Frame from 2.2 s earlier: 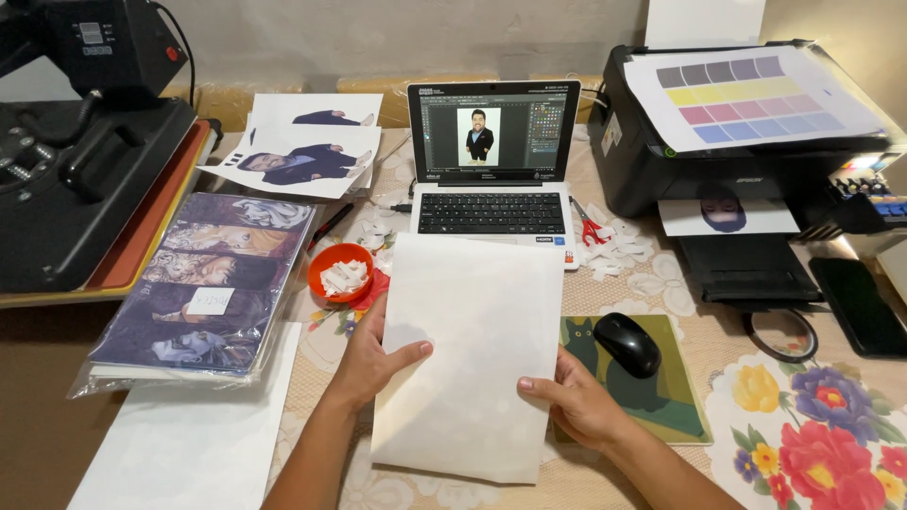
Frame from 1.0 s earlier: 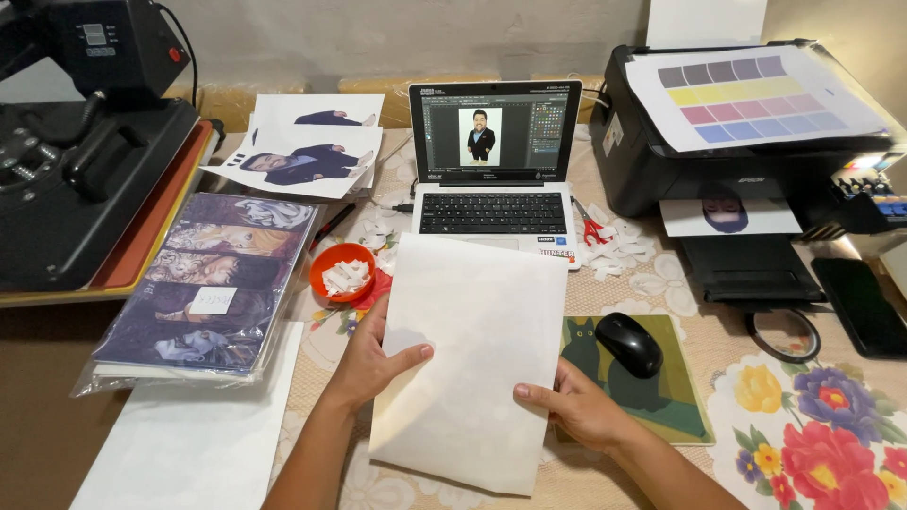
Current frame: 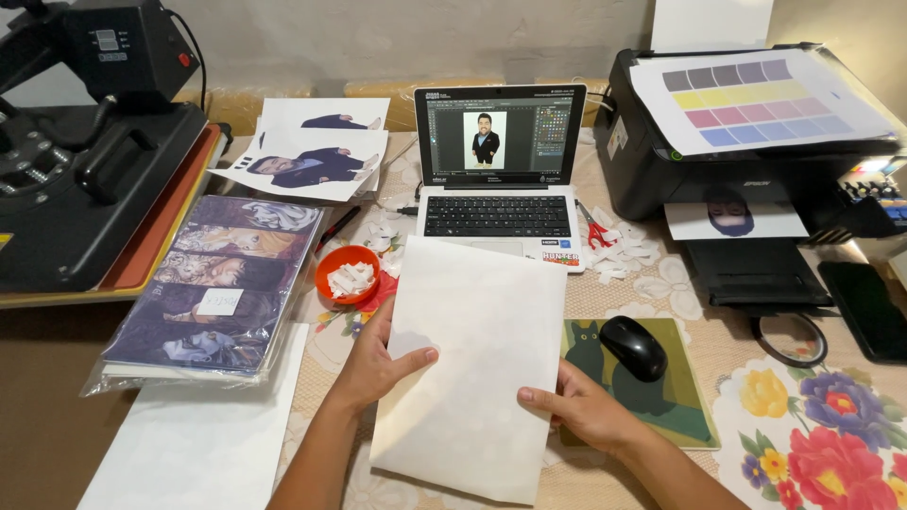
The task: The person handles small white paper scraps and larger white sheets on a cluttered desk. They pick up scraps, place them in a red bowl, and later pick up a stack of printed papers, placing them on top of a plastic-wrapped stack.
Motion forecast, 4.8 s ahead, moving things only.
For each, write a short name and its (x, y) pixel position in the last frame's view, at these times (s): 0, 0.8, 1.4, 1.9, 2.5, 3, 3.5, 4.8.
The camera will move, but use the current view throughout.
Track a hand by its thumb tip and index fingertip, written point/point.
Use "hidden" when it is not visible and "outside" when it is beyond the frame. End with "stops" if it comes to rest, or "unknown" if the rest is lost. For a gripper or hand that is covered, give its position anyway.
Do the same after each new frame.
white-backed sheets with cartoon print: (471, 368) (461, 364) (474, 367) (458, 363) (452, 345) (450, 339) (456, 344) (454, 370)
left hand: (439, 350)/(424, 287) (425, 343)/(396, 274) (433, 349)/(417, 286) (423, 341)/(402, 274) (415, 332)/(393, 275) (418, 328)/(392, 272) (424, 326)/(389, 269) (422, 344)/(401, 295)
right hand: (522, 391)/(517, 378) (542, 399)/(517, 383) (533, 407)/(514, 370) (538, 375)/(540, 360) (552, 354)/(549, 337) (541, 358)/(547, 334) (541, 355)/(547, 355) (545, 361)/(538, 367)

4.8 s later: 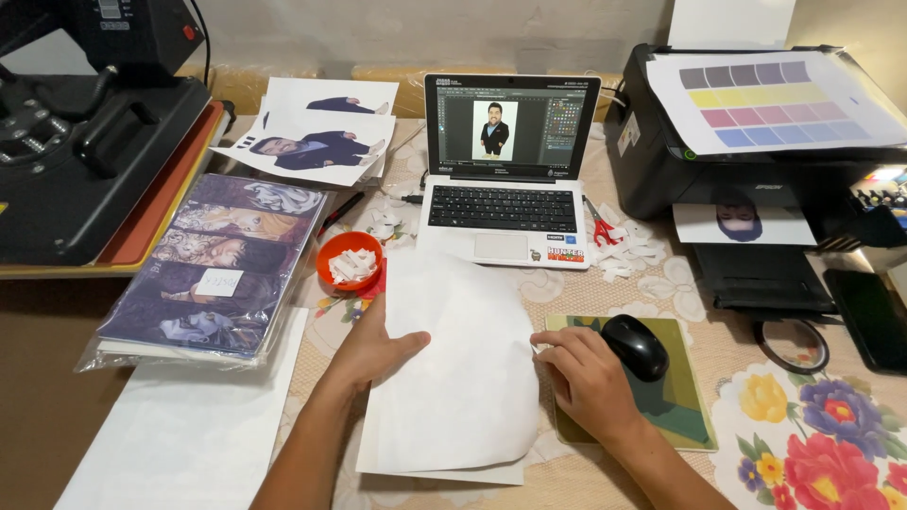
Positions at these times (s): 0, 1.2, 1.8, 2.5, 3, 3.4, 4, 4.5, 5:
small white paper scrap: (536, 348) (511, 372) (506, 373) (500, 388) (509, 374) (528, 350) stops
left hand: (425, 334)/(406, 284) (463, 365)/(509, 343) (466, 362)/(509, 343) (463, 366)/(509, 344) (399, 288)/(409, 266) (368, 283)/(380, 269) (372, 236)/(383, 220) (390, 228)/(395, 214) (366, 230)/(367, 234)
right hand: (549, 356)/(542, 362) (517, 377)/(518, 381) (514, 384)/(512, 386) (516, 387)/(513, 389) (522, 376)/(522, 377) (537, 365)/(548, 337) stops

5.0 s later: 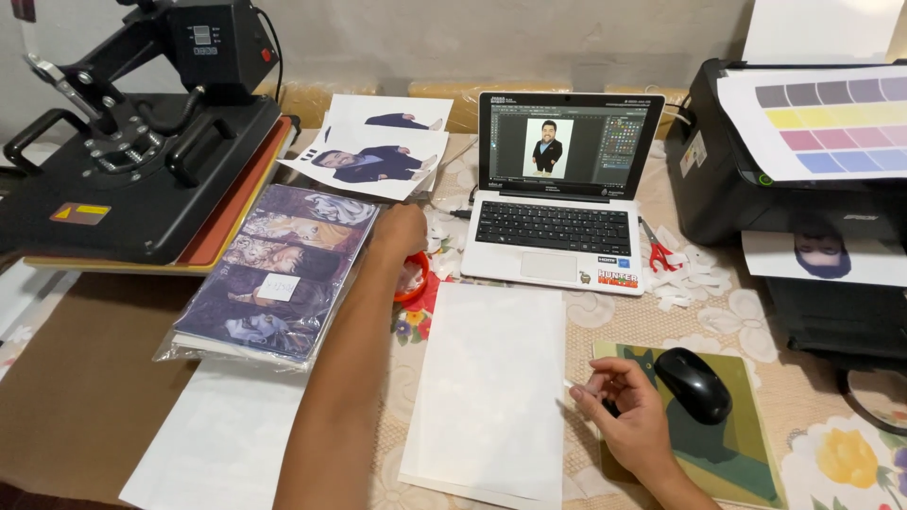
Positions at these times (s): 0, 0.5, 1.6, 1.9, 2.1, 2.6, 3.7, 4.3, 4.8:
small white paper scrap: (570, 384) (570, 385) (576, 389) (572, 386) (579, 385) (584, 376) (593, 374) (586, 377) (584, 372)
left hand: (414, 242)/(414, 246) (412, 229)/(426, 229) (516, 308)/(515, 307) (573, 389)/(570, 390) (574, 378)/(567, 385) (582, 372)/(563, 371) (576, 371)/(580, 367) (580, 381)/(588, 367) (573, 371)/(574, 359)
right hand: (578, 392)/(590, 368) (577, 393)/(588, 369) (580, 392)/(588, 370) (577, 397)/(575, 386) (583, 393)/(588, 370) (590, 387)/(585, 376) (595, 391)/(598, 369) (592, 388)/(607, 376) (594, 387)/(608, 380)

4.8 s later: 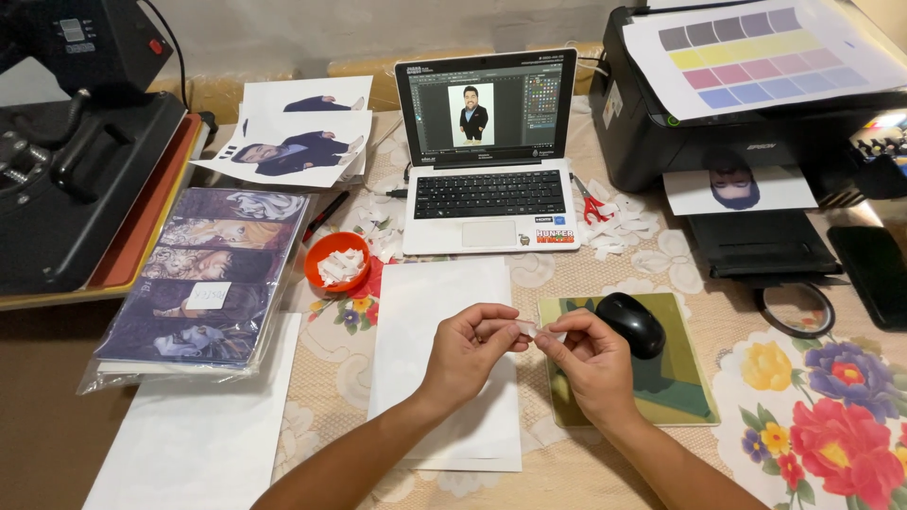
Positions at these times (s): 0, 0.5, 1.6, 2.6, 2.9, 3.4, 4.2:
small white paper scrap: (529, 329) (535, 335) (537, 337) (545, 343) (543, 344) (536, 335) (530, 335)
left hand: (518, 329)/(518, 317) (527, 337)/(527, 327) (528, 343)/(533, 327) (537, 352)/(532, 335) (533, 350)/(527, 335) (527, 339)/(519, 324) (521, 336)/(513, 321)

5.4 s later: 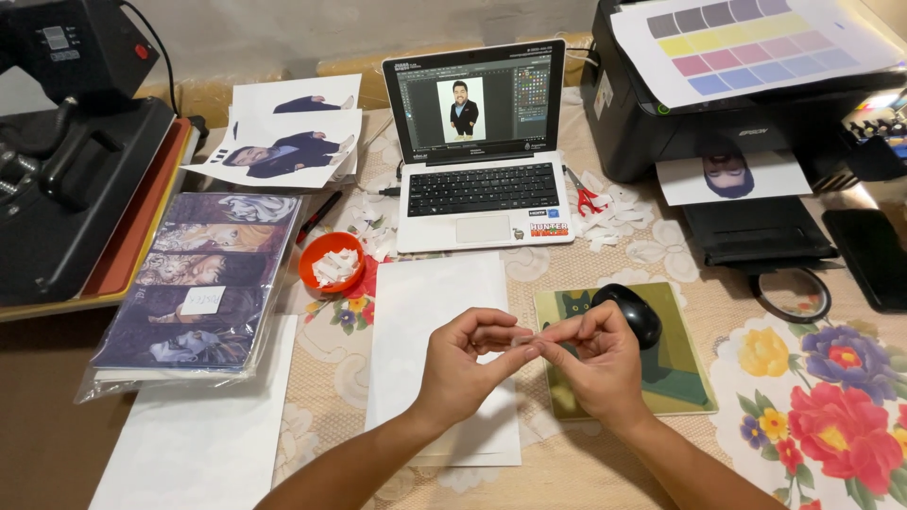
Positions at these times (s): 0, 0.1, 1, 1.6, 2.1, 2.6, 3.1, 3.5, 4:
small white paper scrap: (537, 339) (535, 339) (533, 347) (534, 341) (539, 344) (528, 349) (528, 340) (523, 336) (366, 237)
left hand: (535, 355)/(517, 326) (535, 350)/(516, 329) (521, 347)/(515, 312) (524, 344)/(505, 310) (537, 355)/(518, 309) (511, 339)/(510, 303) (516, 336)/(500, 305) (504, 332)/(491, 308) (358, 237)/(362, 237)
right hand: (540, 345)/(584, 338) (540, 346)/(584, 339) (542, 347)/(572, 333) (539, 348)/(572, 323) (540, 351)/(566, 327) (535, 353)/(561, 329) (539, 346)/(565, 324) (541, 340)/(563, 287) (524, 345)/(540, 295)

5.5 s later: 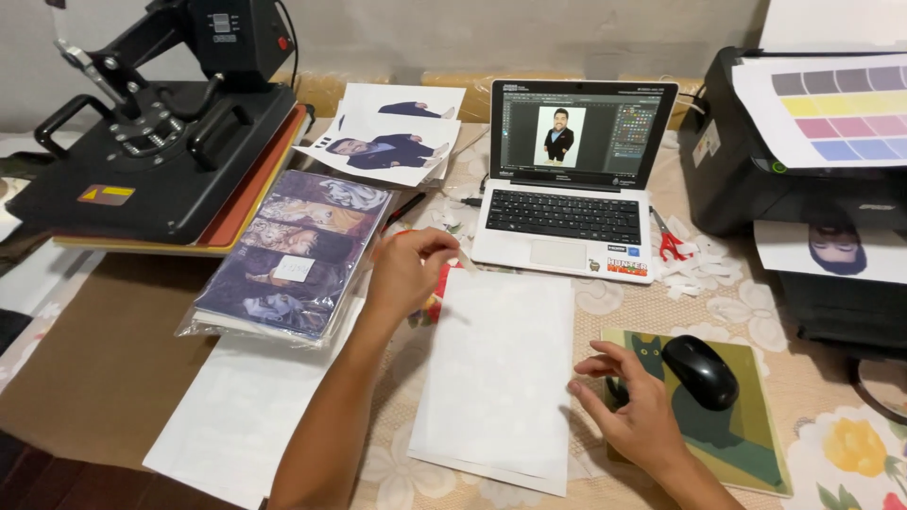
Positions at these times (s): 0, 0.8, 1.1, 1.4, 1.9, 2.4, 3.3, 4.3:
white-backed sheets with cartoon print: (497, 371) (497, 371) (497, 371) (497, 371) (496, 370) (497, 429) (336, 409) (225, 474)
left hand: (451, 251)/(456, 253) (404, 247)/(418, 235) (457, 311)/(425, 333) (460, 328)/(439, 324) (484, 354)/(454, 309) outside/(518, 454) (217, 458)/(218, 444) outside
right hand: (574, 388)/(591, 344) (570, 389)/(581, 350) (589, 371)/(590, 352) (592, 369)/(589, 347) (575, 380)/(583, 340) (579, 375)/(584, 343) (522, 332)/(502, 298) (289, 349)/(292, 312)

